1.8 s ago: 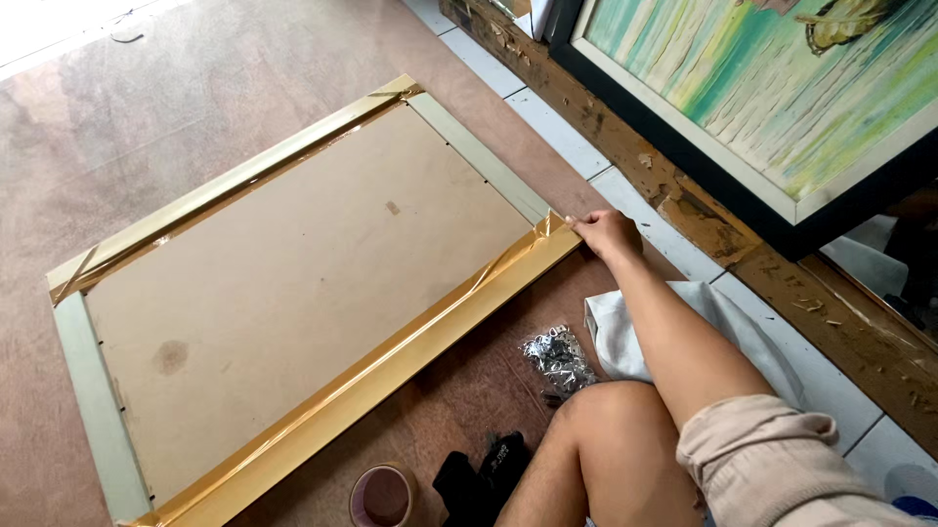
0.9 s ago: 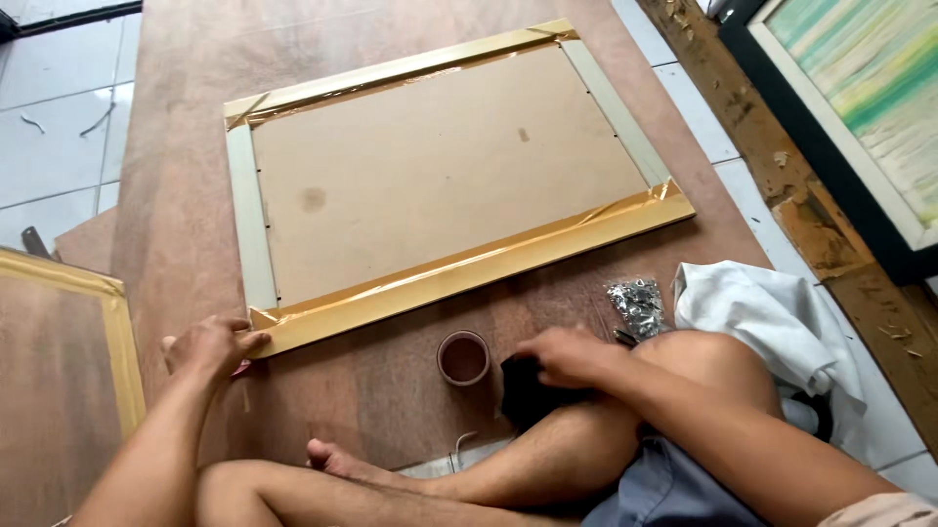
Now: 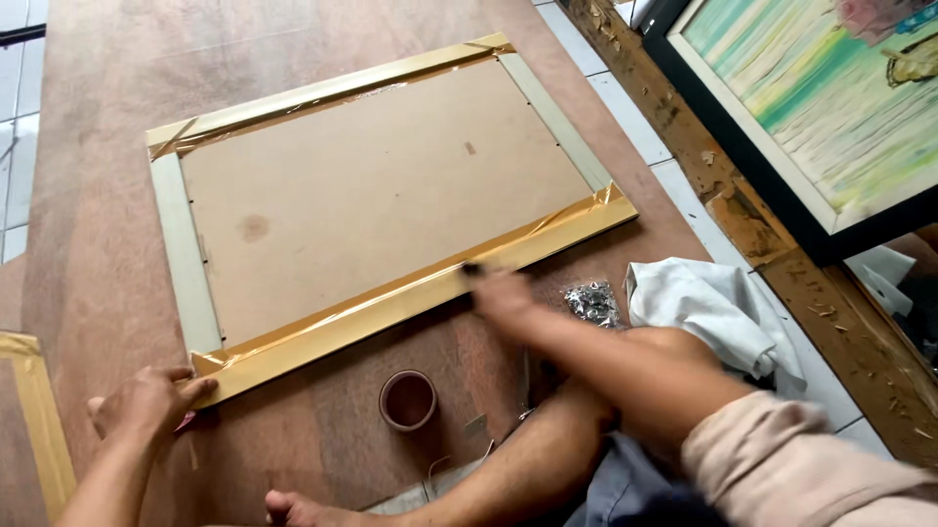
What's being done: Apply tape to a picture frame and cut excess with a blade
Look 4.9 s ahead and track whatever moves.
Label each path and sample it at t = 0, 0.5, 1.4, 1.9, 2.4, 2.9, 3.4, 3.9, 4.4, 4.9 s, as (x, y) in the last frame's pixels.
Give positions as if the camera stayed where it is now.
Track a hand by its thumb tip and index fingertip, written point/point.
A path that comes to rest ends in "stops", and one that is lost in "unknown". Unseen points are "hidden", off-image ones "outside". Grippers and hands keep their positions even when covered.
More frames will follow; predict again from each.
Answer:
black sock: (473, 275) (579, 239) (602, 203) (599, 218) (627, 209) (439, 286) (538, 250) (349, 330) (418, 299) (386, 332)
left hand: (217, 377)/(193, 378) (218, 373)/(199, 379) (219, 377)/(198, 375) (219, 379)/(196, 379) (217, 377)/(201, 383) (223, 379)/(203, 376) (213, 379)/(199, 376) (212, 374)/(194, 378) (206, 377)/(172, 374) (169, 394)/(179, 387)
right hand: (485, 287)/(462, 275) (585, 256)/(579, 240) (603, 200)/(611, 209) (597, 203)/(618, 219) (626, 185)/(639, 213) (451, 301)/(432, 299) (540, 272)/(537, 267) (347, 354)/(355, 353) (410, 326)/(418, 328) (252, 382)/(250, 385)

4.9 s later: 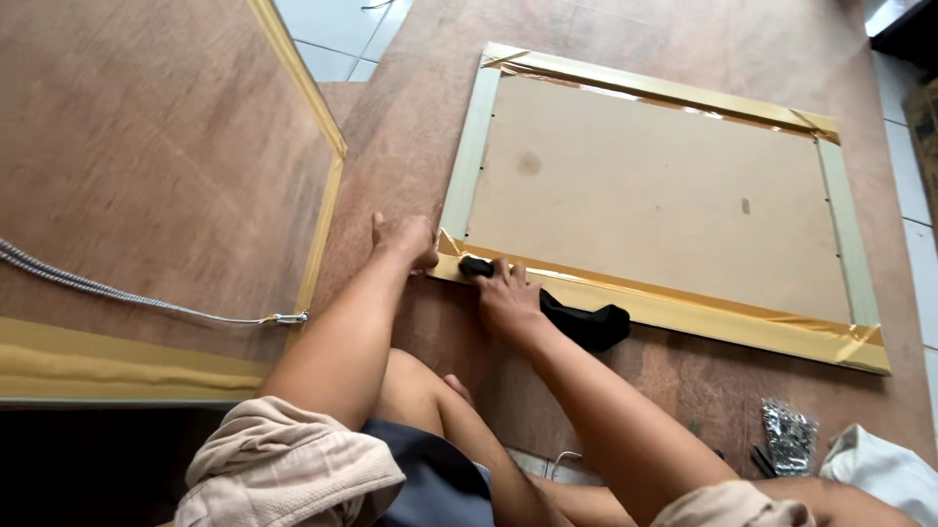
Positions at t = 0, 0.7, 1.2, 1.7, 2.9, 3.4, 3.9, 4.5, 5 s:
black sock: (575, 319) (555, 318) (558, 319) (554, 313) (538, 317) (544, 325) (825, 351) (753, 366) (558, 279)
left hand: (428, 255)/(428, 254) (424, 252)/(427, 253) (422, 253)/(429, 254) (411, 250)/(417, 242) (416, 242)/(422, 240) (421, 245)/(427, 247) (410, 263)/(423, 246) (427, 253)/(424, 244) (422, 247)/(425, 227)
right hand: (487, 289)/(475, 288) (464, 301)/(459, 302) (471, 307)/(465, 311) (454, 273)/(446, 275) (459, 282)/(458, 286) (496, 300)/(497, 302) (839, 370)/(823, 343) (677, 324)/(670, 328) (551, 272)/(556, 270)

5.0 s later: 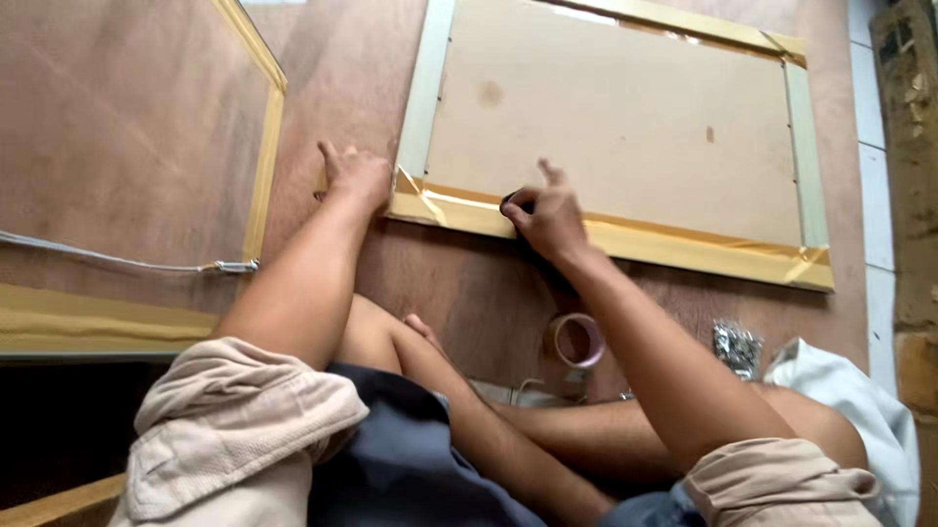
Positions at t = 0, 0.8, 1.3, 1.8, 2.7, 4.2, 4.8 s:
tan tape roll with pink label: (322, 187) (333, 198) (333, 198) (322, 196) (304, 192) (446, 183) (503, 323)
black sock: (520, 212) (547, 254) (547, 254) (547, 254) (547, 254) (603, 305) (619, 350)
small razor blade: (573, 384) (580, 375) hidden hidden (431, 212) hidden (615, 345)
left hand: (379, 186)/(383, 164) (486, 294)/(528, 265) (432, 189)/(438, 161) (377, 184)/(369, 165) (357, 167)/(364, 170) (457, 217)/(462, 204) (503, 213)/(492, 216)
right hand: (511, 202)/(516, 201) (588, 388)/(582, 375) (597, 386)/(592, 378) (578, 387)/(586, 373) (416, 224)/(421, 233) (590, 293)/(597, 307) (620, 285)/(627, 283)

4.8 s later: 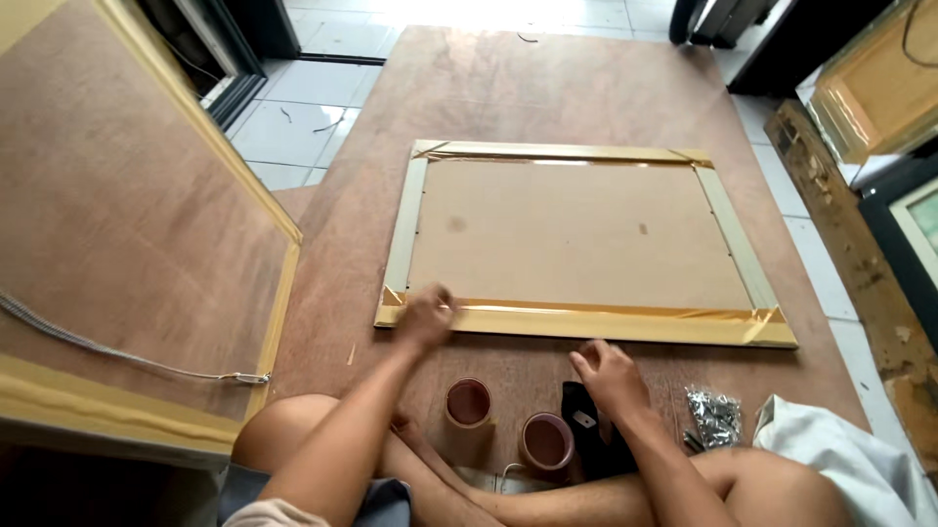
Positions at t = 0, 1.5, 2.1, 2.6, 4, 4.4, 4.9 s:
wooden picture frame: (572, 237) (598, 232) (479, 193) (476, 199) (561, 222) stops
tan tape roll with pink label: (467, 403) (467, 403) hidden hidden (521, 374) (495, 402) (495, 416)
brown packing tape roll: (547, 441) (547, 441) (547, 441) (547, 441) (547, 441) (553, 436) (562, 396)
left hand: (456, 308)/(450, 312) (433, 268)/(441, 254) (422, 258)/(426, 260) (458, 261)/(465, 267) (501, 395)/(511, 387) (477, 431)/(482, 423) (554, 410)/(550, 395)
right hand: (568, 358)/(581, 358) (646, 316)/(648, 310) (635, 216)/(623, 216) (623, 185)/(609, 192) (590, 365)/(588, 362) (565, 407)/(568, 395) (571, 358)/(562, 361)

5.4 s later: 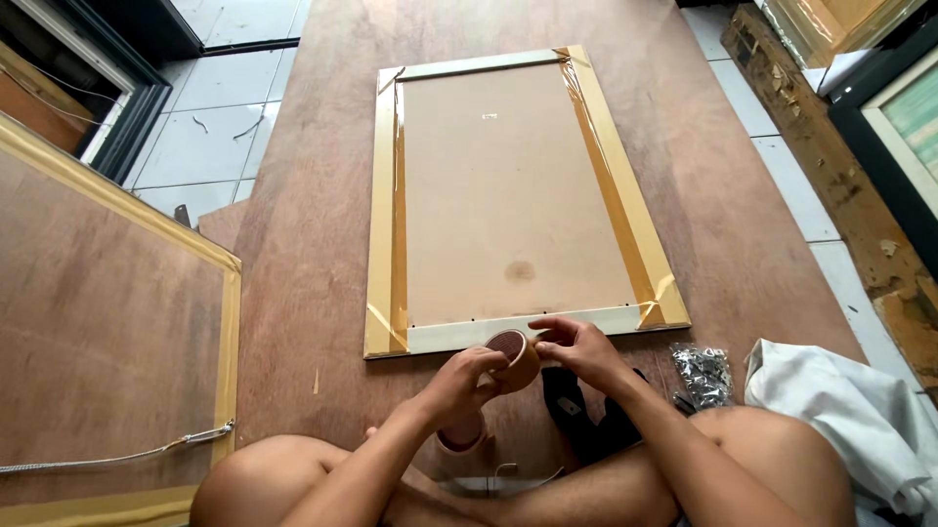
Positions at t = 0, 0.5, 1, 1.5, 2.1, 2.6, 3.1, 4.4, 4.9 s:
brown packing tape roll: (511, 360) (468, 342) (313, 324) (346, 293) (278, 274) (376, 296) (476, 400) (483, 374) (480, 376)
left hand: (505, 382)/(493, 380) (489, 356)/(475, 340) (329, 349)/(329, 312) (334, 313)/(328, 265) (262, 284)/(230, 252) (395, 329)/(372, 278) (494, 328)/(510, 363) (493, 333)/(491, 344) (493, 331)/(490, 343)
right hand: (534, 347)/(528, 323) (541, 323)/(538, 315) (677, 265)/(680, 268) (514, 321)/(514, 319) (527, 282)/(495, 287) (582, 302)/(593, 279) (528, 342)/(529, 304) (519, 342)/(526, 348) (523, 330)/(527, 321)

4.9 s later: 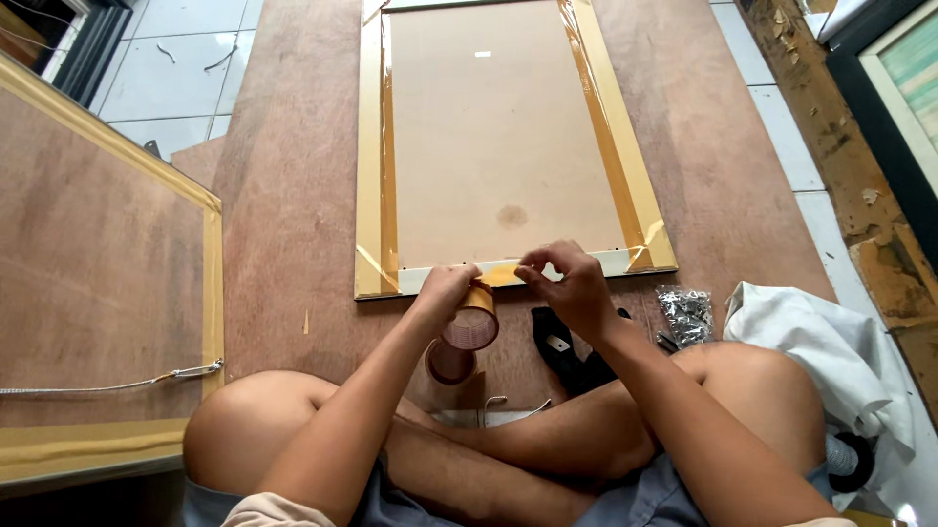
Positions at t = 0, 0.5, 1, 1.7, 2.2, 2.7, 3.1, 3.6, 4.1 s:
brown packing tape roll: (471, 319) (426, 259) (348, 259) (331, 285) (329, 289) (331, 291) (334, 293) (333, 292) hidden
left hand: (485, 273)/(481, 286) (328, 235)/(421, 224) (355, 293)/(360, 242) (359, 286)/(347, 264) (360, 285)/(347, 263) (359, 287)/(348, 267) (360, 289)/(349, 268) (364, 283)/(346, 261) (368, 284)/(349, 263)
right hand: (517, 267)/(522, 258) (654, 215)/(661, 218) (677, 200)/(683, 207) (640, 245)/(650, 248) (649, 238)/(655, 238) (647, 249)/(683, 231) (650, 253)/(681, 241) (624, 238)/(633, 233) (522, 339)/(550, 302)

